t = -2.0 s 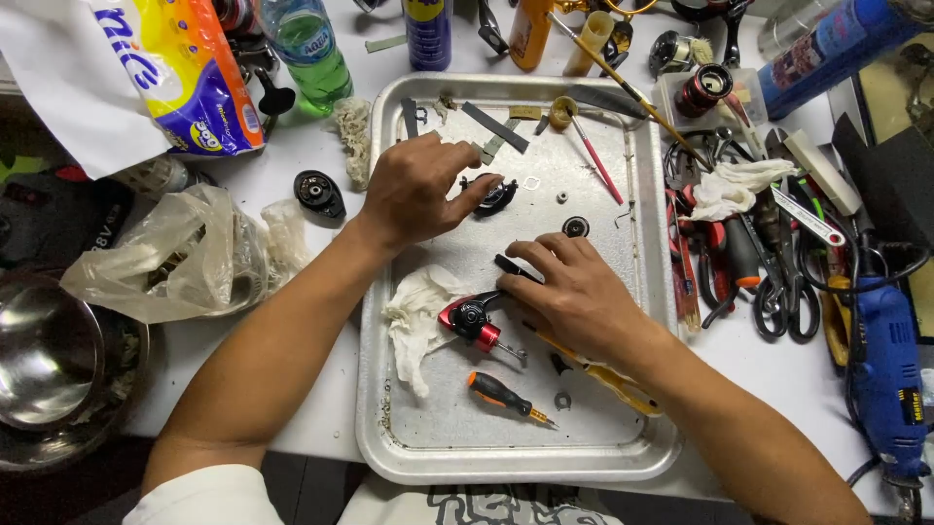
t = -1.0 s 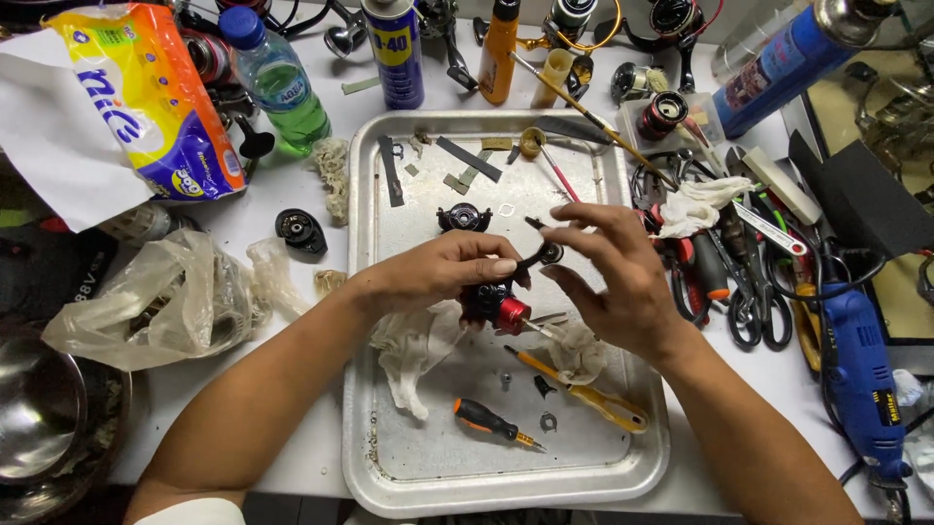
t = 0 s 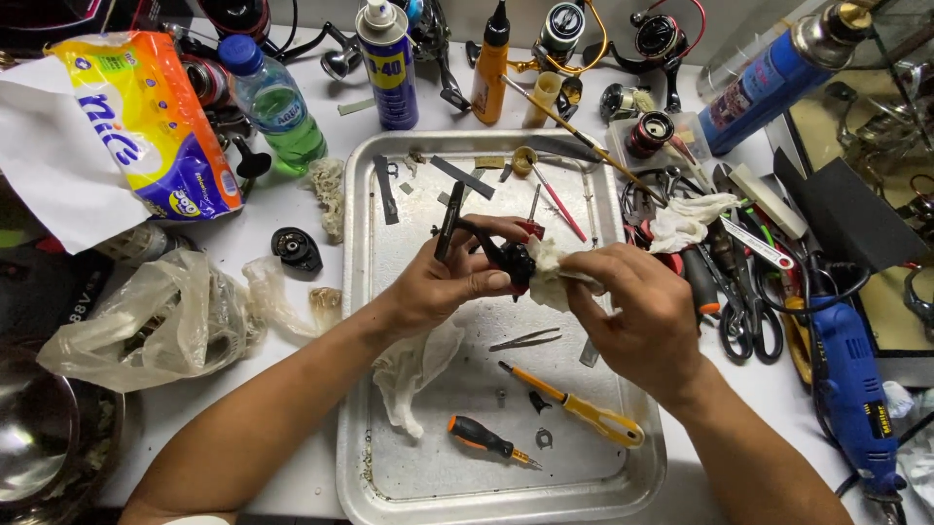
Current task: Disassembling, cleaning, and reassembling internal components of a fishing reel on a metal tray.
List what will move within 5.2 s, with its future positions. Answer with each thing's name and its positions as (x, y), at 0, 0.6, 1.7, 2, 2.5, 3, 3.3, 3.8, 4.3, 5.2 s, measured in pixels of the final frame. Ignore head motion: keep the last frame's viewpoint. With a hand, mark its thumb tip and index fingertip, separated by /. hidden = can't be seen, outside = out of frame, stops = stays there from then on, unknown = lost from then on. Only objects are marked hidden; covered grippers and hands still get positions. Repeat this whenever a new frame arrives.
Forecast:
red and black fishing reel body: (512, 258) (508, 270) (516, 275) (515, 277) (517, 272) (513, 263) (517, 275) (512, 279) (490, 270) (517, 282)
small crumpled stained tissue: (552, 276) (535, 265) (539, 270) (538, 267) (544, 278) (550, 275) (555, 285) (556, 277) (523, 280) (578, 280)
left hand: (513, 275)/(521, 228) (527, 300)/(526, 230) (529, 308)/(524, 237) (531, 308)/(527, 242) (516, 292)/(530, 245) (518, 289)/(514, 227) (515, 300)/(520, 235) (529, 309)/(524, 244) (525, 305)/(511, 242) (500, 306)/(525, 239)
right hand: (565, 273)/(552, 266) (546, 277)/(539, 262) (548, 281)/(534, 274) (547, 278)/(538, 269) (545, 292)/(548, 259) (536, 286)/(539, 255) (548, 288)/(540, 265) (549, 285)/(549, 266) (536, 292)/(523, 269) (593, 281)/(577, 269)

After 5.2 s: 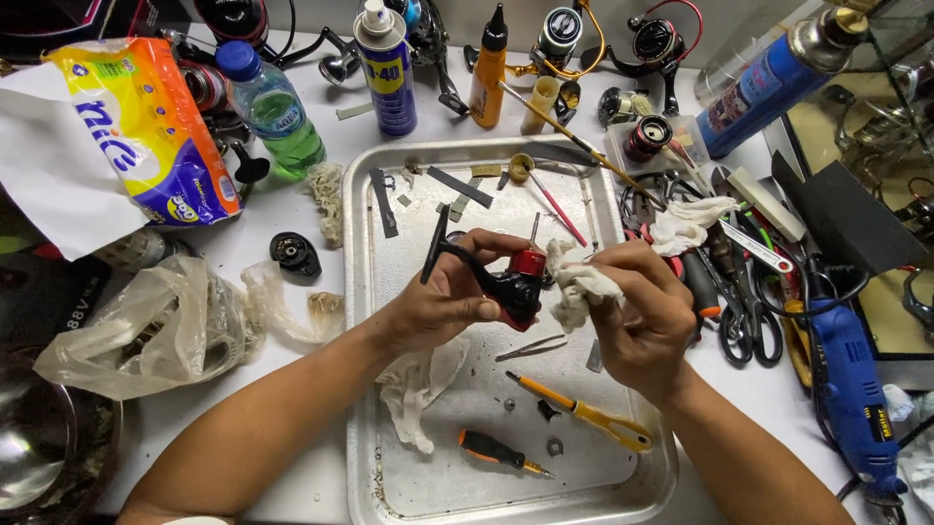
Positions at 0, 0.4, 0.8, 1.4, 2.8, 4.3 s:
red and black fishing reel body: (517, 287) (505, 282) (510, 267) (499, 271) (526, 300) (524, 270)
small crumpled stained tissue: (578, 286) (538, 275) (538, 279) (516, 295) (551, 300) (574, 269)
left hand: (499, 311)/(524, 244) (511, 310)/(518, 240) (506, 292)/(497, 229) (517, 314)/(509, 254) (542, 341)/(538, 273) (497, 255)/(506, 236)
right hand: (593, 286)/(576, 274) (543, 301)/(535, 266) (538, 299)/(540, 289) (529, 317)/(512, 285) (551, 299)/(554, 283) (576, 248)/(591, 245)

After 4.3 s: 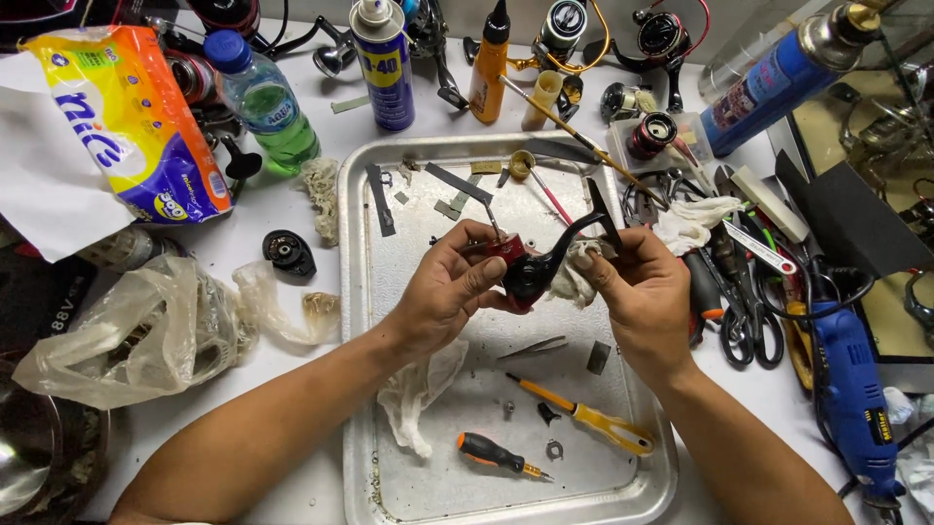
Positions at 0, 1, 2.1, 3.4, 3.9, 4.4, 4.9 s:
small crumpled stained tissue: (578, 273) (547, 285) (551, 275) stops
left hand: (501, 259)/(509, 238) (521, 285)/(507, 254) (518, 278)/(510, 257) (522, 279)/(509, 256) (527, 292)/(507, 268) (520, 283)/(505, 263) (521, 286)/(505, 262)
right hand: (581, 252)/(596, 249) (555, 278)/(551, 274) (539, 305)/(524, 304) (547, 282)/(537, 278) (553, 279)/(547, 276) (539, 284)/(536, 286) (539, 284)/(531, 290)

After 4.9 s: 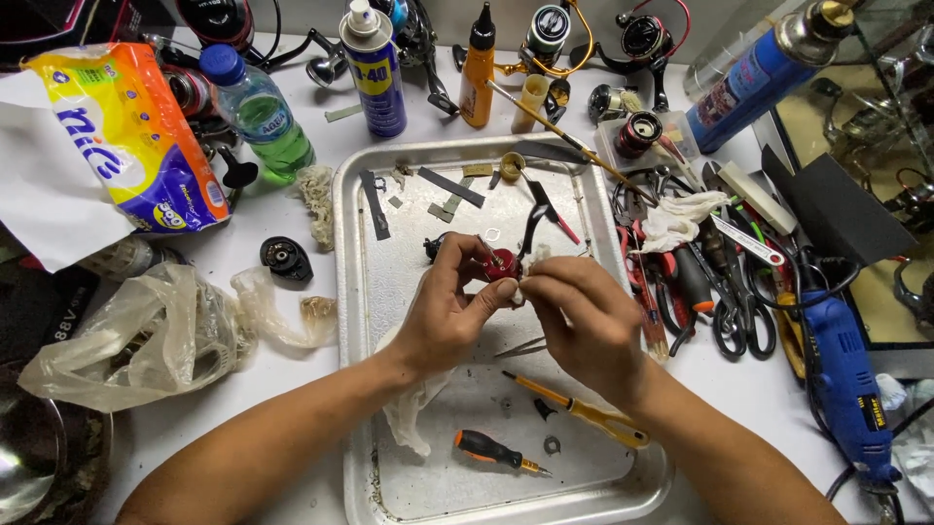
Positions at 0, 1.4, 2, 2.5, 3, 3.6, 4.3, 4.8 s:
small crumpled stained tissue: (533, 265) (537, 273) (535, 269) (511, 287) (537, 277) (542, 274) (522, 298) (530, 296)
left hand: (511, 283)/(495, 259) (489, 259)/(490, 249) (496, 257)/(494, 253) (496, 257)/(491, 252) (485, 244)/(491, 247) (484, 239)/(506, 237) (477, 246)/(491, 238) (488, 250)/(482, 238)
right hand: (528, 279)/(520, 285) (540, 290)/(522, 299) (536, 278)/(536, 279) (519, 295)/(514, 296) (539, 277)/(537, 281) (543, 266)/(539, 259) (523, 304)/(521, 303) (523, 295)/(517, 279)

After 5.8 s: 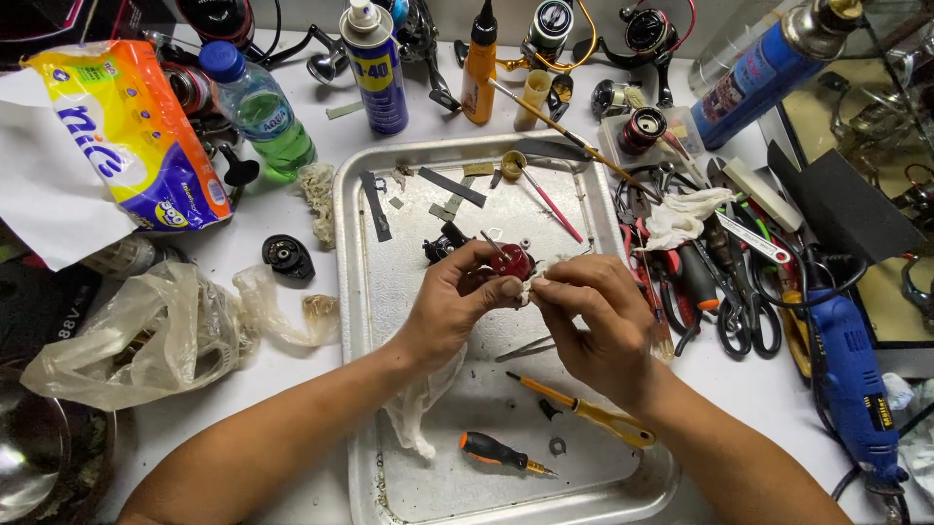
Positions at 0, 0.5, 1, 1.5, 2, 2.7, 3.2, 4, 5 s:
red and black fishing reel body: (509, 264) (504, 260) (520, 279) (520, 278) (526, 280) (523, 277) (531, 297) (525, 288) (518, 278)
small crumpled stained tissue: (537, 279) (528, 285) (550, 274) (551, 275) (578, 260) (565, 280) (564, 290) (556, 274) (567, 283)
left hand: (517, 279)/(517, 254) (501, 266)/(507, 249) (520, 272)/(526, 262) (503, 261)/(521, 254) (506, 264)/(525, 250) (521, 297)/(526, 256) (524, 323)/(511, 257) (528, 316)/(518, 242) (521, 303)/(498, 240)
right hand: (537, 288)/(532, 284) (535, 287)/(534, 291) (551, 272)/(546, 274) (552, 270)/(551, 269) (588, 235)/(588, 231) (565, 270)/(562, 259) (561, 280)/(545, 276) (556, 294)/(547, 281) (560, 285)/(542, 280)

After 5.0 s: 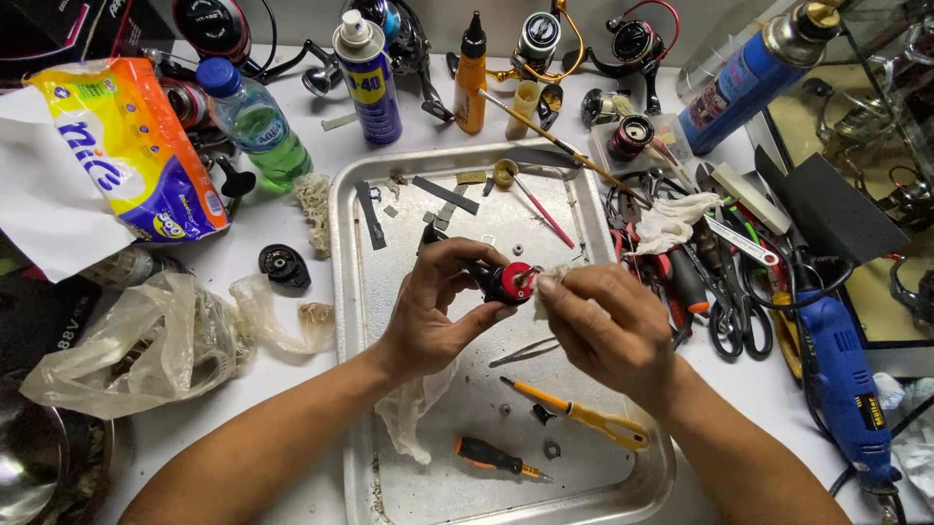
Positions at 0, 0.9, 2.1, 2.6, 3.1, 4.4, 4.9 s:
red and black fishing reel body: (508, 283) (520, 318) (505, 281) (506, 283) (493, 280) (508, 305) (504, 295)
small crumpled stained tissue: (555, 287) (515, 288) (544, 286) (536, 308) (532, 323) (662, 262) (543, 311)
left hand: (511, 308)/(487, 246) (510, 342)/(513, 255) (509, 308)/(474, 236) (513, 307)/(485, 230) (505, 299)/(486, 229) (525, 330)/(508, 267) (521, 326)/(519, 263)
right hand: (548, 289)/(530, 284) (529, 332)/(513, 293) (538, 287)/(532, 278) (529, 290)/(534, 282) (527, 305)/(527, 294) (641, 245)/(663, 227) (524, 342)/(531, 287)

